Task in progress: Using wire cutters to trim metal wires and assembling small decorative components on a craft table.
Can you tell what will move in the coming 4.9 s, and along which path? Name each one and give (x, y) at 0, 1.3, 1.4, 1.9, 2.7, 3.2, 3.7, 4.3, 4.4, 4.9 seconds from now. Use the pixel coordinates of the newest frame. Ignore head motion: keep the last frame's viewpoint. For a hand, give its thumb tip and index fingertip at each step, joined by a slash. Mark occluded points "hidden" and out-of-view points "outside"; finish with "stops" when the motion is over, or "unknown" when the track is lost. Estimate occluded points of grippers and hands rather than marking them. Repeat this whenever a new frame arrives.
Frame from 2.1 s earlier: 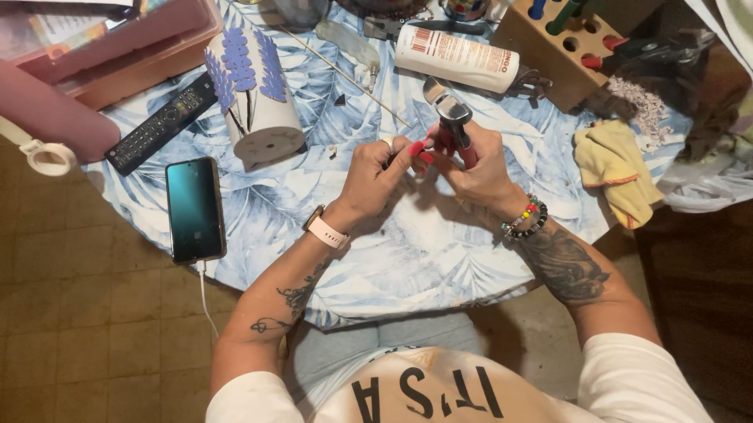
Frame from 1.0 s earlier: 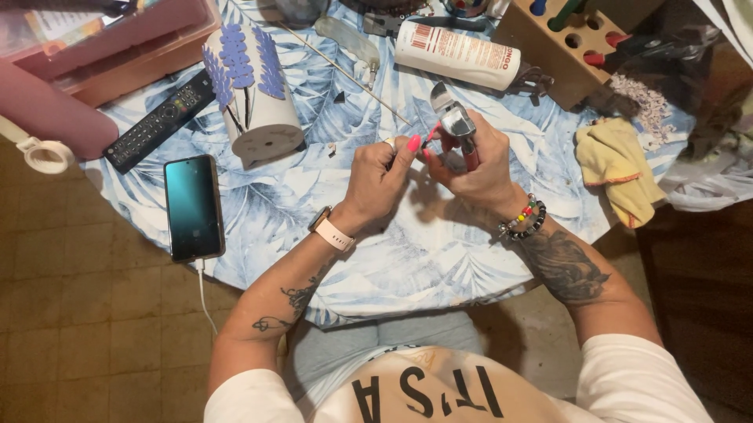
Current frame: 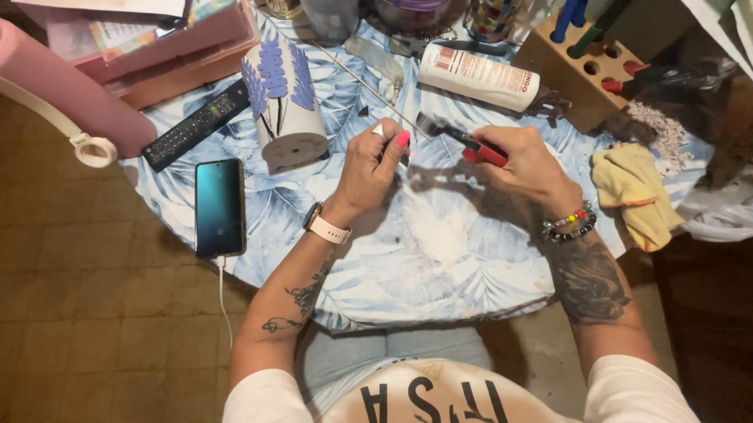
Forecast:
red-handled cutters: (461, 139) (451, 153) stops
right hand: (471, 164)/(469, 144) (465, 175)/(458, 150) (465, 176)/(458, 150) (468, 177)/(460, 153) (470, 180)/(462, 157) (471, 179)/(463, 156) (472, 179)/(467, 160) (470, 177)/(463, 151) stops

